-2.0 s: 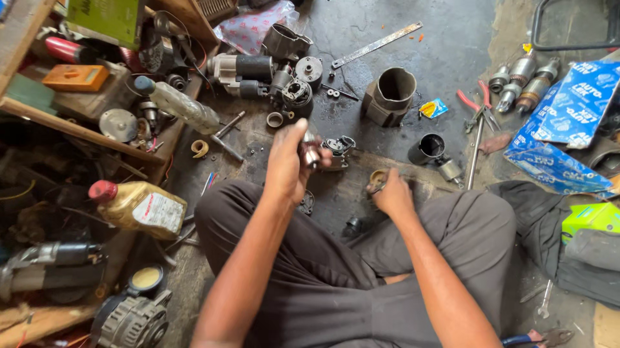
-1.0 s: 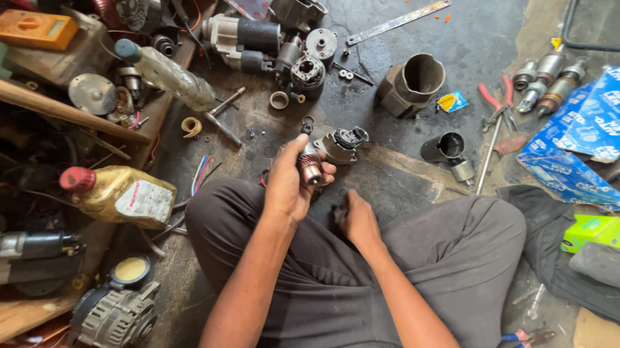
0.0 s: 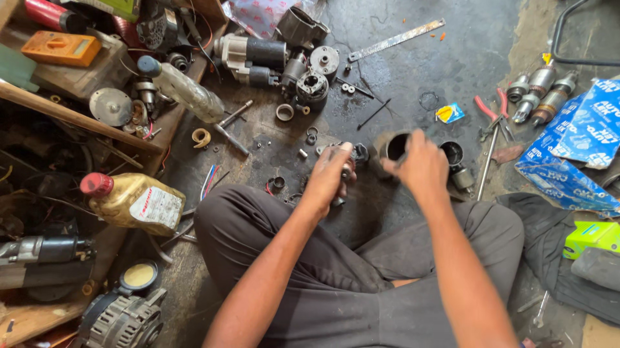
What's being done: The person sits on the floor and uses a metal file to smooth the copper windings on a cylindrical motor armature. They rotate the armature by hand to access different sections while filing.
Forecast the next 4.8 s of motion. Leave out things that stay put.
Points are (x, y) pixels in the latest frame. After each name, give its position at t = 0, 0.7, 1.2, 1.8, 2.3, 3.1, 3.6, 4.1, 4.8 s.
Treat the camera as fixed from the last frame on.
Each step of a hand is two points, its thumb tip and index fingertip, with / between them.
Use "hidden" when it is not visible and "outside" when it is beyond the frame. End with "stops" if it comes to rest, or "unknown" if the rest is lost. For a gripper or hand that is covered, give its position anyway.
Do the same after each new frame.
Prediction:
cylindrical motor armature with copper end: (343, 171) (407, 181) (401, 185) (409, 190) (407, 184) (407, 188) (405, 189) (407, 191) (404, 196)
flat blue-grey metal file blade: (450, 145) (456, 225) (444, 168) (447, 209) (440, 235) (428, 234) (419, 231) (419, 234) (433, 247)
hollow grey metal motor housing: (391, 154) (425, 185) (416, 188) (408, 178) stops
left hand: (350, 146)/(351, 148) (420, 191)/(415, 156) (411, 197)/(400, 174) (424, 202)/(398, 173) (412, 212)/(416, 168) (413, 213)/(413, 171) (410, 211)/(412, 172) stops
right hand: (384, 162)/(414, 141) (432, 233)/(441, 201) (399, 203)/(419, 163) (430, 213)/(439, 194) (445, 228)/(453, 213) (420, 224)/(438, 206) (414, 217)/(418, 207) (416, 217)/(419, 208) (425, 223)/(432, 213)

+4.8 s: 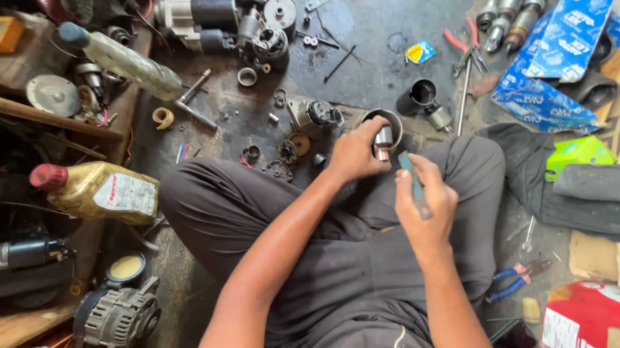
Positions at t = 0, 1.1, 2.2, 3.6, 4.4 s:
cylindrical motor armature with copper end: (383, 141) (382, 132) (384, 136) (386, 128) (386, 126)
flat blue-grey metal file blade: (415, 185) (396, 173) (400, 176) stops
right hand: (404, 163)/(409, 151) (393, 159)/(395, 147) (392, 156)/(395, 144) (398, 161)/(402, 148) (398, 167)/(402, 154)

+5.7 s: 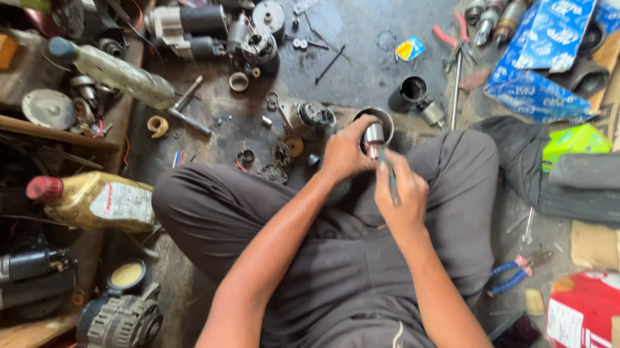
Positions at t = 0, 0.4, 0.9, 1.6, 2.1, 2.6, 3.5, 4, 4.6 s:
flat blue-grey metal file blade: (389, 177) (386, 174) (383, 177) (391, 168) (406, 157) (406, 156) (399, 169) (400, 170) (398, 162)
right hand: (382, 158)/(383, 145) (381, 158)/(383, 147) (381, 162)/(383, 149) (383, 157)/(385, 145) (386, 145)/(390, 147) (387, 147)/(390, 150) (385, 153)/(389, 153) (385, 152)/(388, 153) (384, 146)/(387, 145)

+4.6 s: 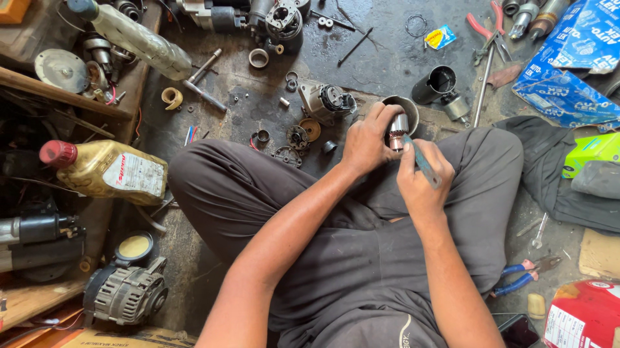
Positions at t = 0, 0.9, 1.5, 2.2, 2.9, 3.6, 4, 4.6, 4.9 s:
flat blue-grey metal file blade: (421, 161) (442, 172) (418, 166) (415, 166) (450, 168) (414, 165) (417, 169) (427, 170) (426, 171)
right hand: (409, 144)/(412, 143) (419, 153)/(420, 153) (407, 148)/(410, 146) (407, 149)/(409, 144) (430, 151)/(428, 149) (405, 151)/(408, 148) stops

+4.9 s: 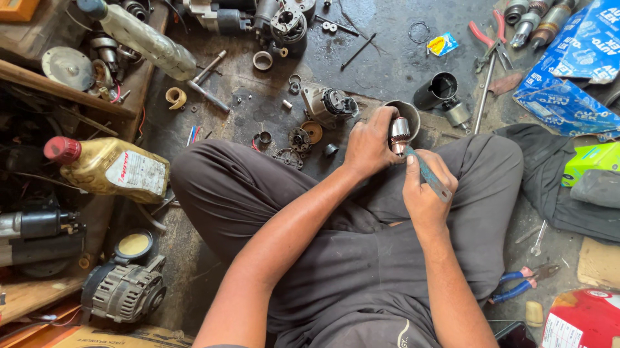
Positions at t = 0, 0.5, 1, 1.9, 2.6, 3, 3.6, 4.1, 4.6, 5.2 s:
flat blue-grey metal file blade: (427, 174) (421, 169) (421, 173) (420, 173) (418, 174) (422, 173) (422, 173) (414, 166) (418, 173) (423, 171)
left hand: (406, 151)/(394, 112) (405, 150)/(392, 112) (404, 148)/(393, 111) (403, 153)/(394, 111) (402, 151)/(393, 109) (406, 151)/(394, 110) (403, 152)/(393, 110) (403, 150)/(395, 112) (400, 135)/(408, 116) (413, 128)/(410, 118)

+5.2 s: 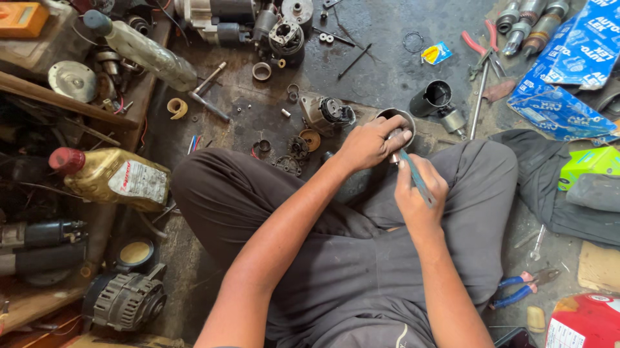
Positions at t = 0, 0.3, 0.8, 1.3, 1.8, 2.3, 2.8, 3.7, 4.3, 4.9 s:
flat blue-grey metal file blade: (417, 178) (411, 177) (410, 182) (430, 184) (417, 183) (412, 184) (411, 181) (410, 179) (409, 178) (431, 194)
right hand: (404, 161)/(407, 157) (403, 162)/(404, 157) (401, 164)/(403, 157) (411, 164)/(411, 163) (404, 167)/(407, 165) (401, 164)/(404, 158) (402, 164)/(405, 160) (402, 166)/(404, 161) (403, 167)/(404, 162) (410, 173)/(411, 170)

